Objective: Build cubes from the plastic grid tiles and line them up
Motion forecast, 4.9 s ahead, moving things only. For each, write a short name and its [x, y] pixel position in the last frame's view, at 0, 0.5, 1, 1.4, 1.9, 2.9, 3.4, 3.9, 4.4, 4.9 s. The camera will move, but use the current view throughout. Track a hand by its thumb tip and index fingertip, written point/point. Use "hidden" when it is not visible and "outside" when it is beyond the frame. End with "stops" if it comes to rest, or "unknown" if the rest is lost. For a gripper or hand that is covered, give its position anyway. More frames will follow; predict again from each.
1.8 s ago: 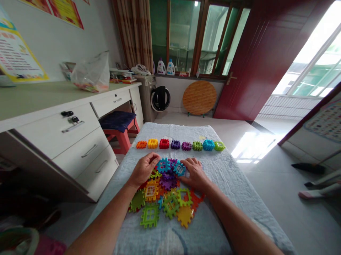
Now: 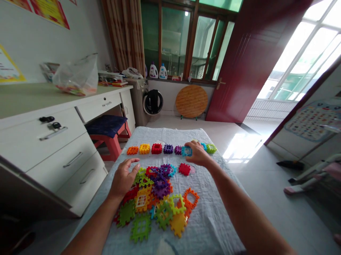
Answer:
light blue grid tile: [186, 151] [201, 146] stops
light blue window tile: [171, 171] [171, 171] [171, 171] [171, 171] [171, 171] [171, 171] [171, 171] [173, 173] [179, 177] hidden
purple grid tile: hidden hidden hidden hidden [164, 172] [171, 166] [173, 170] [180, 172] [188, 176] hidden
left hand: [139, 165]/[138, 160] [139, 166]/[138, 161] [138, 166]/[138, 162] [138, 166]/[138, 162] [140, 166]/[141, 164] [142, 169]/[143, 167] stops
right hand: [187, 158]/[184, 147] [204, 149]/[200, 142] [203, 150]/[198, 142] [200, 150]/[196, 137] [172, 177]/[166, 168] [175, 169]/[175, 162] [172, 178]/[171, 163] [176, 180]/[174, 165] [187, 185]/[185, 172] [168, 178]/[169, 168]

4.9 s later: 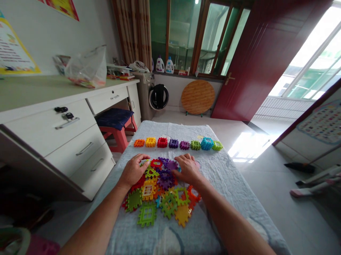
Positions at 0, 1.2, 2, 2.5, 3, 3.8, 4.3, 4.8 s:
purple grid tile: hidden [194, 171] [193, 170] [186, 142] stops
right hand: [173, 171]/[174, 162] [193, 180]/[193, 165] [192, 176]/[192, 164] [188, 148]/[186, 136] [186, 148]/[183, 137] [185, 180]/[181, 167] [186, 176]/[182, 164] [180, 172]/[178, 164]

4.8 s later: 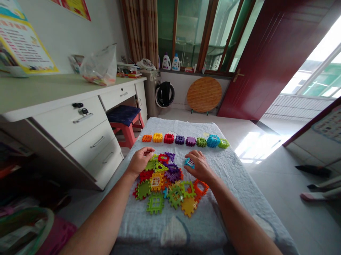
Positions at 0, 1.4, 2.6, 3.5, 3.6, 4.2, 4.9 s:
dark purple frame tile: [172, 169] [172, 169] [179, 154] [179, 138] stops
solid purple tile: [173, 174] [173, 174] [173, 174] [173, 174] [173, 174] [172, 175] [180, 166]
right hand: [186, 167]/[185, 159] [192, 157]/[190, 151] [178, 159]/[178, 148] [182, 143]/[179, 135] [181, 143]/[179, 135] [170, 186]/[168, 166] [183, 173]/[178, 161]

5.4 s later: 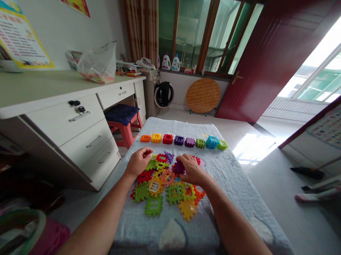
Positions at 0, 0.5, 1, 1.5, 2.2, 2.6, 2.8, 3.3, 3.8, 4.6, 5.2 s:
solid purple tile: [180, 167] [186, 154] [185, 161] [181, 166] [180, 165] [189, 145] [192, 138] [190, 139] stops
right hand: [182, 175]/[176, 162] [189, 161]/[185, 149] [186, 166]/[185, 153] [179, 173]/[180, 157] [179, 172]/[179, 156] [189, 154]/[189, 140] [192, 143]/[192, 132] [191, 143]/[190, 132] [194, 147]/[193, 136] [199, 167]/[194, 154] [175, 181]/[176, 176]

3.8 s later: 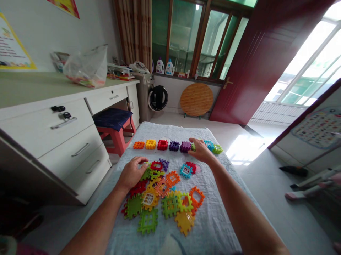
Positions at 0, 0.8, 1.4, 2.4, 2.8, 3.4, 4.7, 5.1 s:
light blue frame tile: hidden hidden hidden [180, 182] [181, 181] [190, 168] [200, 160] [212, 140]
orange frame tile: [173, 178] [173, 178] [172, 179] [176, 168] stops
lime green toothed tile: hidden [155, 175] [155, 175] [153, 172] [158, 172] [156, 171] [153, 169] [150, 168]
left hand: [148, 164]/[148, 162] [151, 166]/[150, 164] [151, 166]/[151, 164] [156, 176]/[157, 166] [150, 164]/[149, 162] [159, 177]/[158, 165] [153, 170]/[154, 164] [149, 168]/[151, 162]
right hand: [190, 153]/[188, 142] [195, 174]/[190, 160] [170, 191]/[172, 185] [178, 190]/[179, 178] [182, 188]/[179, 176] [191, 174]/[189, 163] [198, 166]/[198, 155] [213, 145]/[211, 137]

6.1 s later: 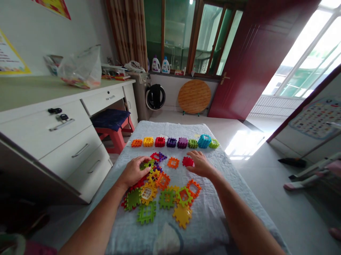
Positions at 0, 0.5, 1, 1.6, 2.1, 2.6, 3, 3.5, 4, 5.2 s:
dark purple toothed tile: [161, 157] [161, 157] [162, 157] [178, 144] [169, 141] stops
dark purple cutout tile: hidden hidden hidden hidden hidden [157, 171] [157, 171] [165, 166] [166, 174] [166, 171]
left hand: [150, 168]/[151, 161] [150, 164]/[152, 159] [143, 160]/[144, 157] [144, 161]/[146, 158] [145, 161]/[147, 158] [152, 170]/[154, 165] [149, 167]/[151, 162] [148, 164]/[150, 161] stops
right hand: [189, 166]/[187, 156] [192, 166]/[188, 154] [169, 161]/[161, 155] [180, 146]/[175, 145] [172, 143]/[169, 142] [168, 172]/[165, 171] [170, 177]/[167, 178] [168, 172]/[166, 163] [166, 181]/[168, 168] [169, 180]/[167, 169]

